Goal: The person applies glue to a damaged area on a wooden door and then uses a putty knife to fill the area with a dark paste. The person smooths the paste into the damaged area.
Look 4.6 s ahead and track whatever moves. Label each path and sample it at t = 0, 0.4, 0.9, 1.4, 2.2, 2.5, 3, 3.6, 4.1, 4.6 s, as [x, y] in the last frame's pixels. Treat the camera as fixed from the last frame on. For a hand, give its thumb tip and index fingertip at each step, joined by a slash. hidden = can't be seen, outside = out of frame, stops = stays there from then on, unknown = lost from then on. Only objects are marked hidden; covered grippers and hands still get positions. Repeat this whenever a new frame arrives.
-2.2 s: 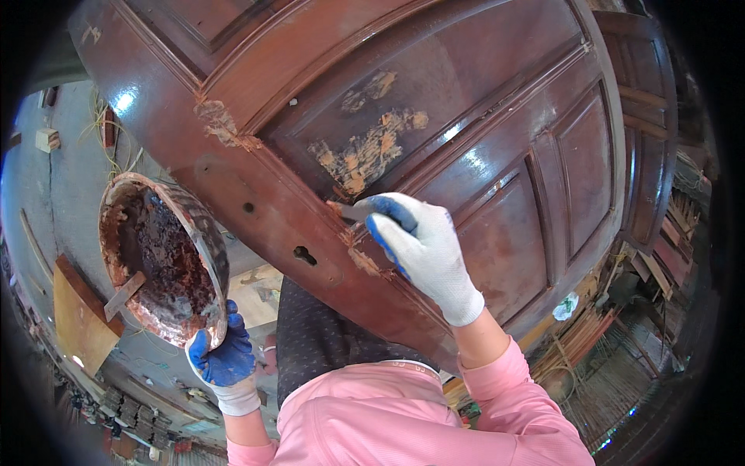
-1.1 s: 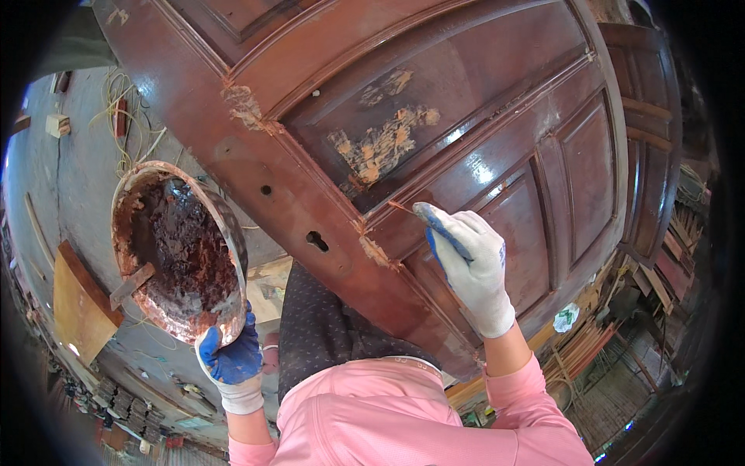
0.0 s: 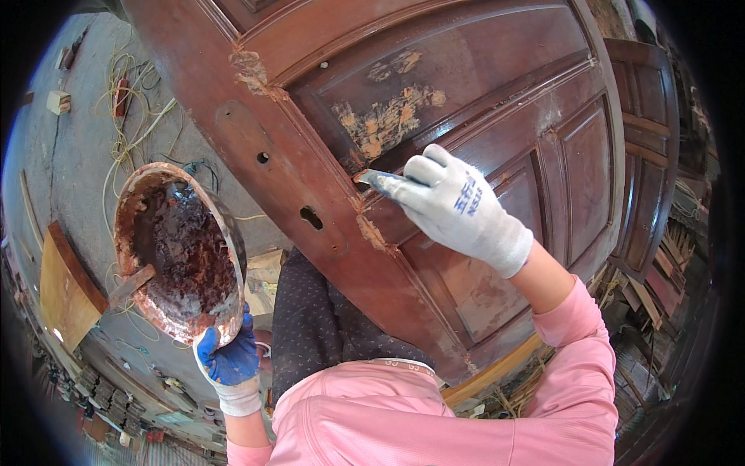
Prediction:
round bowl of dark filler paste: [179, 255] [180, 256] [179, 256] [178, 256] [195, 252] [198, 253] [219, 259] [209, 252] [267, 262] [318, 289]
small narrow putty knife: [371, 181] [387, 175] [381, 182] [393, 177] [390, 179] [385, 172] [392, 226] [399, 259] [415, 344] [447, 387]
flat paste-stained mixing spatula: [132, 285] [131, 286] [131, 287] [134, 286] [138, 282] [138, 283] [150, 275] [147, 258] [186, 234] [247, 243]
left hand: [206, 332]/[206, 295] [205, 335]/[210, 296] [204, 338]/[213, 299] [204, 336]/[211, 298] [216, 337]/[218, 304] [219, 339]/[222, 306] [236, 349]/[232, 316] [217, 322]/[223, 309] [254, 346]/[254, 336] [276, 372]/[272, 343]
right hand: [406, 203]/[381, 180] [423, 203]/[391, 175] [416, 215]/[388, 184] [431, 202]/[397, 176] [419, 204]/[399, 179] [411, 199]/[395, 167] [414, 238]/[395, 215] [416, 269]/[396, 243] [432, 368]/[419, 328] [453, 405]/[446, 374]

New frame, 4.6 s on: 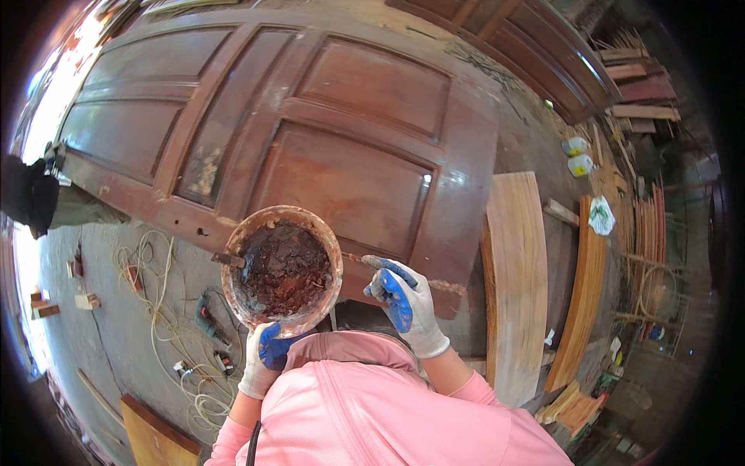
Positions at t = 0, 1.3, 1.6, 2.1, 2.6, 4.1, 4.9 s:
round bowl of dark filler paste: [282, 270] [285, 282] [286, 293] [282, 284] [274, 283] [270, 270] [254, 277]
small narrow putty knife: [372, 263] [413, 314] [403, 283] [368, 298] [360, 281] [279, 290] [235, 254]
flat paste-stained mixing spatula: [229, 260] [244, 269] [241, 285] [237, 271] [234, 277] [235, 274] [233, 309]
left hand: [291, 345]/[278, 324] [277, 338]/[277, 325] [280, 352]/[275, 337] [272, 338]/[271, 330] [279, 336]/[274, 326] [296, 315]/[292, 304] [299, 300]/[283, 299]
right hand: [386, 271]/[370, 258] [422, 323]/[418, 306] [412, 289]/[406, 278] [374, 309]/[371, 293] [370, 289]/[362, 278] [294, 294]/[284, 288] [238, 243]/[232, 247]

